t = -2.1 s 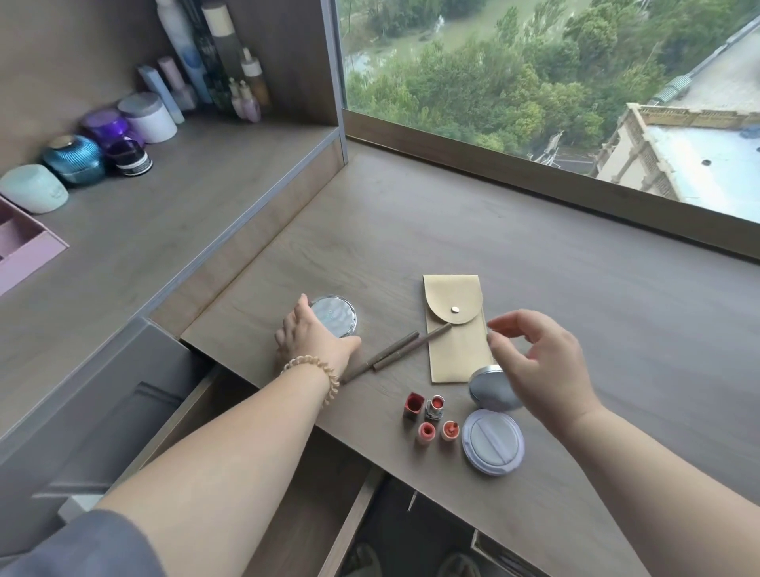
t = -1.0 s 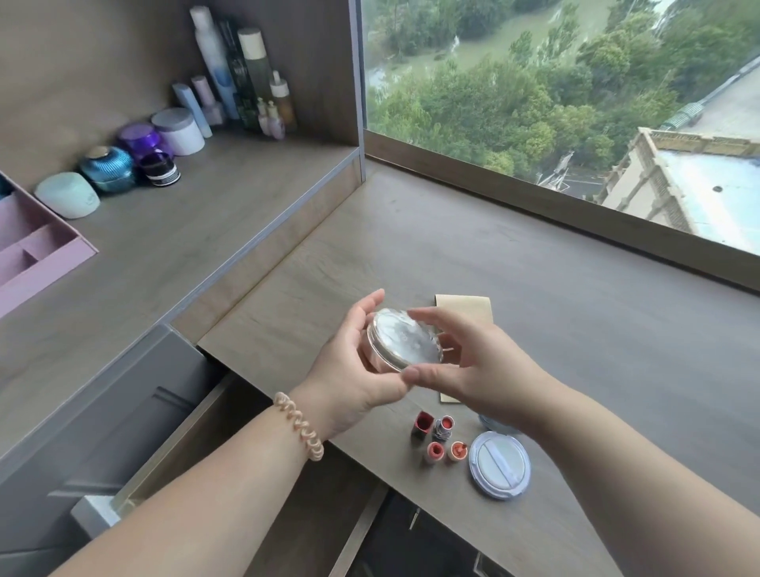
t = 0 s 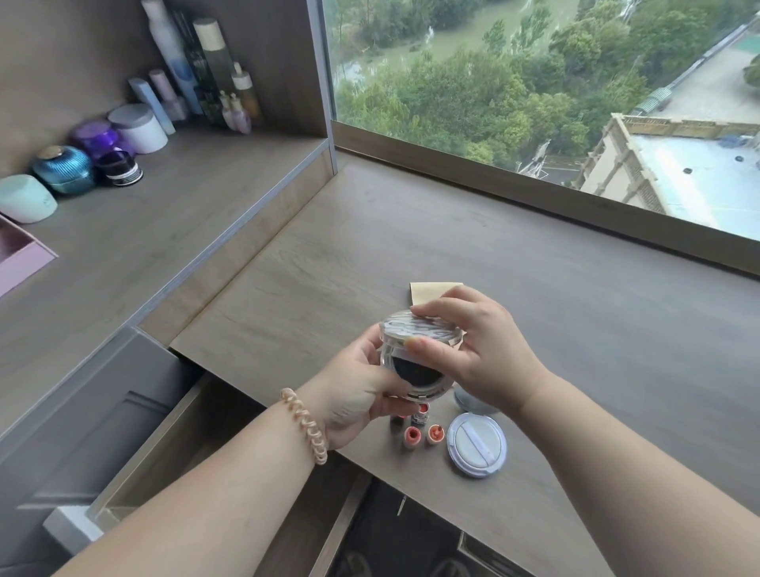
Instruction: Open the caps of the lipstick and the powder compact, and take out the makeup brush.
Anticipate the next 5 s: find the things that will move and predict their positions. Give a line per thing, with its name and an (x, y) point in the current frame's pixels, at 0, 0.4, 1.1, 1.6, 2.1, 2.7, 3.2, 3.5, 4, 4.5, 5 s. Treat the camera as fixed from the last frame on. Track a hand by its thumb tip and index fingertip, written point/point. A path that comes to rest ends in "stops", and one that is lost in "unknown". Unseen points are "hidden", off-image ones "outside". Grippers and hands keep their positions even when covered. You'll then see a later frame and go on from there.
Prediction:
silver compact with black puff: (420, 355) (444, 363) (496, 323) (522, 308) (536, 330) (517, 320) stops
brown makeup pencil: (402, 349) (402, 349) (402, 349) (402, 349) (402, 349) (402, 349) (388, 363) (397, 357) (443, 281) (652, 260) (391, 361)
left hand: (418, 392)/(427, 331) (416, 389)/(436, 330) (450, 350)/(460, 307) (478, 335)/(468, 297) (437, 312)/(425, 304) (403, 348)/(396, 336) (346, 376)/(337, 364) (378, 359)/(366, 338) (432, 308)/(400, 340) (369, 333)/(341, 359) (374, 384)/(351, 393)
right hand: (406, 338)/(408, 312) (445, 307)/(432, 320) (485, 289)/(479, 306) (510, 276)/(503, 299) (531, 306)/(532, 331) (524, 311)/(541, 289) (423, 331)/(415, 331) (416, 344)/(415, 337) (426, 250)/(423, 287) (641, 232)/(632, 250) (414, 344)/(394, 335)

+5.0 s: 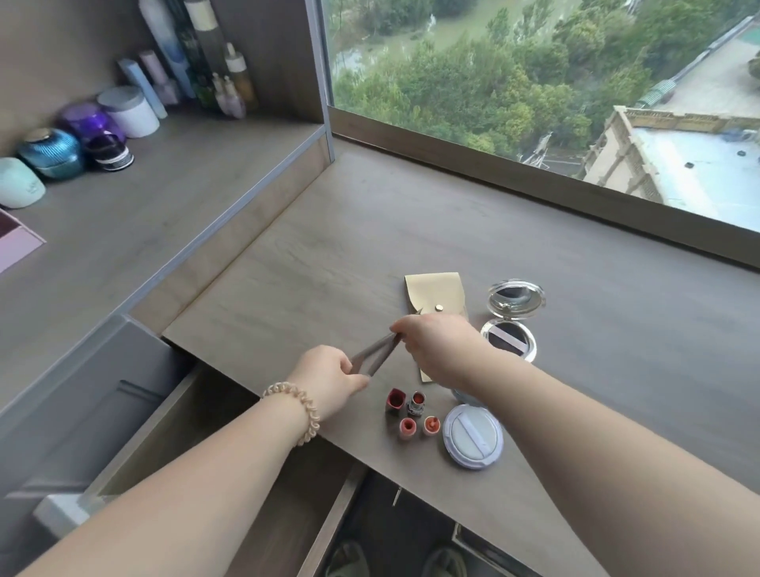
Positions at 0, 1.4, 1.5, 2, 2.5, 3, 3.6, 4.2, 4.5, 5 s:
beige brush pouch: (437, 305) (437, 305) (437, 305) (437, 305) (437, 305) (437, 305) (437, 305) (437, 305) (417, 306) (422, 302)
brown makeup pencil: (387, 352) (389, 380) stops
dark brown makeup pencil: (370, 350) (358, 265) (369, 273) (417, 257) (423, 279) (364, 369) (373, 369) stops
dark pencil cap: hidden hidden hidden hidden (321, 337) (327, 356) (356, 363) stops
left hand: (370, 375)/(346, 384) (347, 302)/(340, 332) (367, 304)/(335, 339) (402, 273)/(381, 307) (331, 349)/(337, 363) (335, 351)/(320, 380) (357, 359)/(338, 369) (345, 350)/(342, 361) (345, 340)/(339, 355) (332, 332)/(321, 343)
right hand: (411, 335)/(391, 326) (356, 225)/(365, 244) (372, 236)/(367, 265) (421, 239)/(420, 250) (411, 281)/(400, 271) (383, 347)/(382, 362) (444, 313)/(439, 302) (461, 281)/(446, 284) (452, 291)/(449, 299) (444, 297)/(440, 299)

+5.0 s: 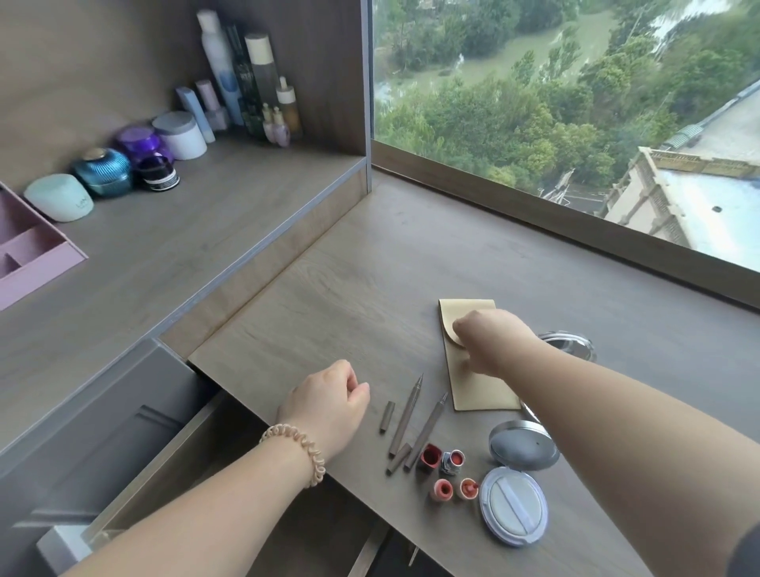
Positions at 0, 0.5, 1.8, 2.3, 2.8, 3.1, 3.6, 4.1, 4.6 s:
beige brush pouch: (477, 360) (472, 333) (376, 542) (407, 555) (409, 559) (396, 561) (387, 455) (334, 387) (362, 408)
bunch of makeup brushes: hidden hidden (410, 368) (426, 368) (441, 369) (450, 369) (428, 340) (356, 331) (383, 360)
left hand: (366, 375)/(353, 386) (381, 361)/(370, 358) (338, 478)/(380, 441) (409, 448)/(433, 432) (410, 473)/(437, 454) (401, 485)/(437, 459) (390, 427)/(408, 386) (332, 377)/(343, 349) (360, 398)/(334, 365)
right hand: (483, 343)/(477, 344) (482, 304)/(470, 308) (444, 302)/(487, 236) (375, 367)/(422, 353) (368, 346)/(433, 387) (426, 270)/(484, 318) (480, 276)/(467, 279) (549, 336)/(541, 338) (586, 383)/(575, 380)

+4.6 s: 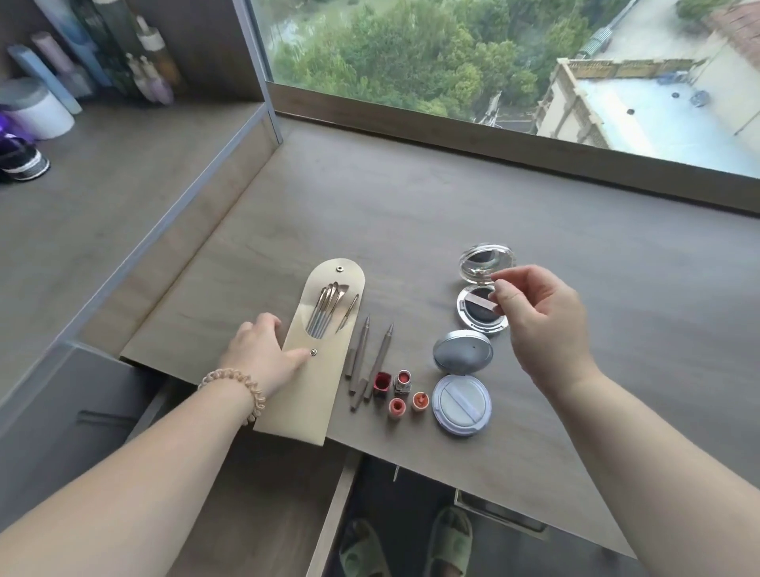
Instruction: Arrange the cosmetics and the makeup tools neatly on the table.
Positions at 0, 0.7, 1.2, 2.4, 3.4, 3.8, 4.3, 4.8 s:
beige brush pouch: (312, 357) (312, 340) stops
pink lip gloss tube: (397, 409) (397, 409) (395, 409) (495, 426) (754, 388) (740, 393) stops
lip gloss applicator cap: (419, 402) (419, 402) (419, 405) (516, 438) outside outside stops
left hand: (309, 349)/(277, 325) (388, 426)/(379, 339) (409, 418)/(369, 389) (507, 436)/(492, 382) (756, 396)/outside (742, 404)/(749, 399) (753, 410)/(727, 379) (553, 441)/(540, 428)
right hand: (500, 282)/(490, 282) (432, 439)/(440, 402) (417, 417)/(419, 403) (493, 431)/(503, 434) outside (746, 405)/(750, 397) (752, 418)/outside (594, 457)/(589, 423)

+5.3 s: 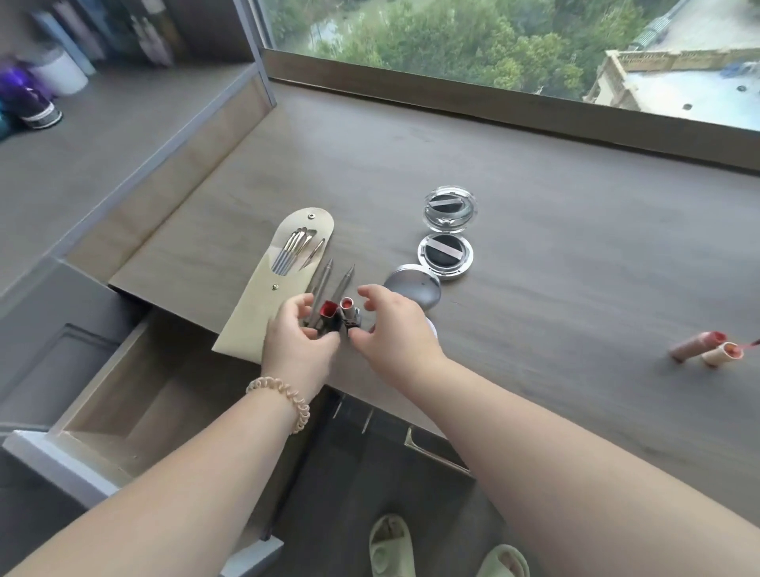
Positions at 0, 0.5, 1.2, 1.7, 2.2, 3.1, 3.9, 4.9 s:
silver compact with black puff: (445, 245) (445, 245) (445, 245) (445, 245) (445, 245) (444, 245) (751, 443) outside
lavender cushion compact: (414, 293) (414, 293) (414, 293) (414, 293) (414, 293) (407, 314) (686, 422) outside
black square lipstick cap: (328, 314) (356, 287) (710, 370) (697, 371) stops
red lipstick in silver tube: (349, 312) (385, 285) (752, 374) (730, 374) (736, 377) stops
left hand: (337, 328)/(315, 294) (370, 299)/(366, 281) (715, 384)/(715, 368) (706, 382)/(701, 368) (566, 344)/(568, 330) (428, 339)/(389, 295) (735, 476)/(657, 393) outside
right hand: (356, 323)/(358, 283) (378, 290)/(386, 292) (742, 387)/(756, 373) (712, 387)/(733, 372) (629, 373)/(626, 356) (428, 265)/(455, 237) (719, 476)/outside outside

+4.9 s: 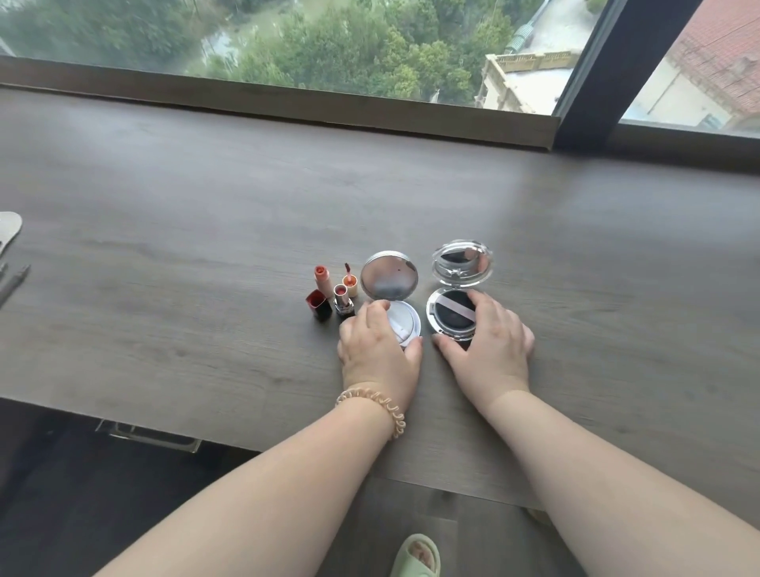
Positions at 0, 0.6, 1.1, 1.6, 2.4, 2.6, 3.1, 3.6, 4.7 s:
beige brush pouch: (8, 228) (8, 228) (8, 228) outside outside outside (40, 296) (209, 312) (234, 298)
bunch of makeup brushes: outside outside outside outside outside outside (80, 247) (237, 263) (243, 269)
brown makeup pencil: (12, 285) (12, 285) (12, 285) (11, 282) (11, 276) (42, 277) (188, 296) (285, 301) (291, 318)
dark brown makeup pencil: outside outside outside outside outside (20, 273) (171, 288) (269, 291) (278, 308)
left hand: (416, 332)/(382, 300) (397, 377)/(384, 340) outside outside outside outside (50, 296)/(26, 295) (208, 308)/(183, 304) (266, 354)/(274, 302)
right hand: (436, 332)/(470, 289) (419, 348)/(440, 320) (63, 354)/(85, 334) outside outside (37, 314)/(32, 308) (176, 341)/(179, 352) (266, 346)/(271, 344) (270, 387)/(301, 352)

